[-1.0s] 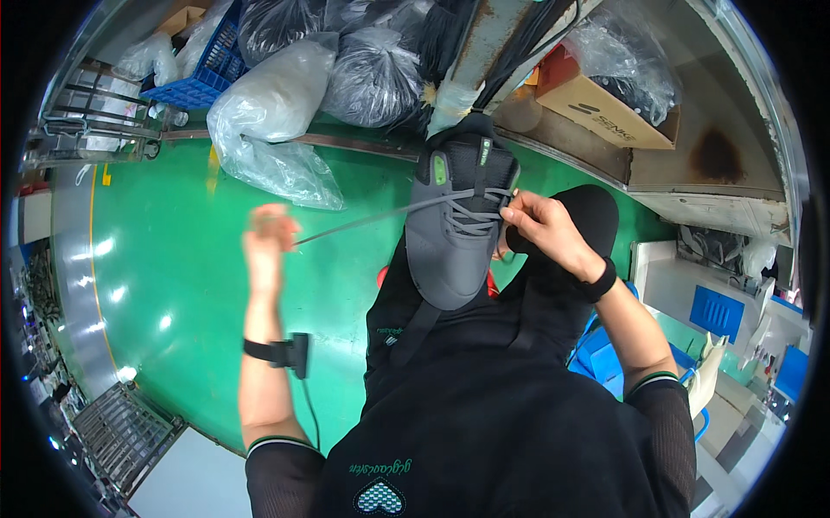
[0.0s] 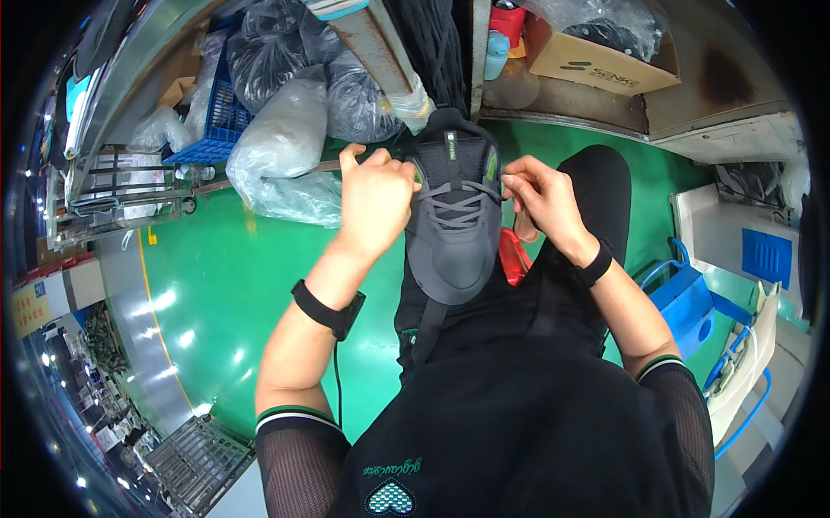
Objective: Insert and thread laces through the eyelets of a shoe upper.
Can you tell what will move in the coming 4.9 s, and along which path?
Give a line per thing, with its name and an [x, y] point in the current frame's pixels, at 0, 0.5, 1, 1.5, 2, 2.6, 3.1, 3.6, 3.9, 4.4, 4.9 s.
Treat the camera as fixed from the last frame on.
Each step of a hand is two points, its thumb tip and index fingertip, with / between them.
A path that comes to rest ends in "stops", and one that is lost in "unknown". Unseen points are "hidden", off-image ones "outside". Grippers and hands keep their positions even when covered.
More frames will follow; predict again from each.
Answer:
gray shoelace: [456, 198] [453, 197] [449, 198] [458, 199] [443, 204] [439, 192] [452, 186] [453, 187] stops
left hand: [409, 182]/[401, 186] [411, 187]/[400, 171] [399, 190]/[402, 171] [424, 188]/[410, 168] [423, 171]/[426, 170] [402, 156]/[410, 142] [284, 190]/[299, 192] [401, 170]/[399, 180] [397, 178]/[394, 181] [403, 182]/[399, 183] [408, 179]/[402, 169]
right hand: [508, 177]/[503, 182] [497, 177]/[502, 175] [497, 175]/[489, 155] [489, 178]/[496, 172] [453, 152]/[444, 170] [493, 173]/[480, 188] [639, 156]/[630, 144] [506, 164]/[505, 166] [504, 162]/[496, 138] [511, 155]/[493, 147] [507, 164]/[499, 148]

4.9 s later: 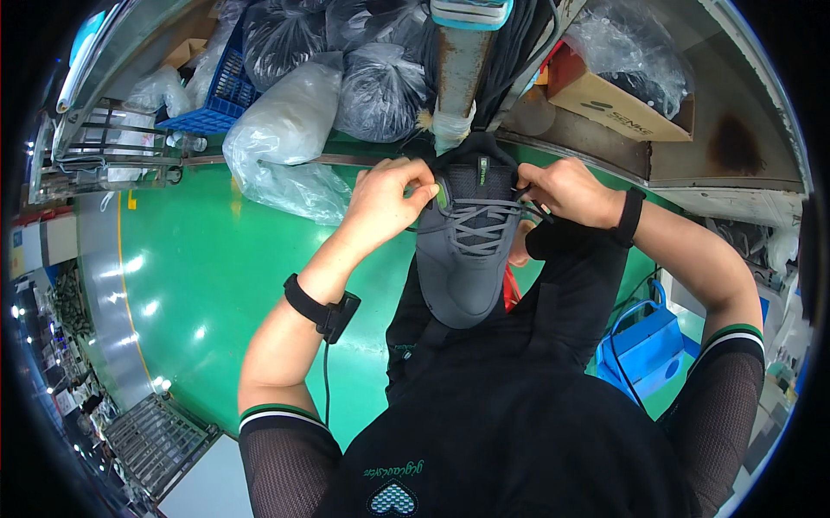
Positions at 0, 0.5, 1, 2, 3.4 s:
gray shoelace: [479, 216] [478, 218] [459, 231] [476, 212] [469, 214]
left hand: [430, 197]/[425, 186] [425, 192]/[440, 183] [430, 194]/[433, 171] [400, 199]/[397, 164] [402, 209]/[405, 194]
right hand: [528, 200]/[524, 183] [508, 187]/[513, 190] [456, 194]/[450, 185] [553, 163]/[553, 149] [496, 209]/[496, 213]

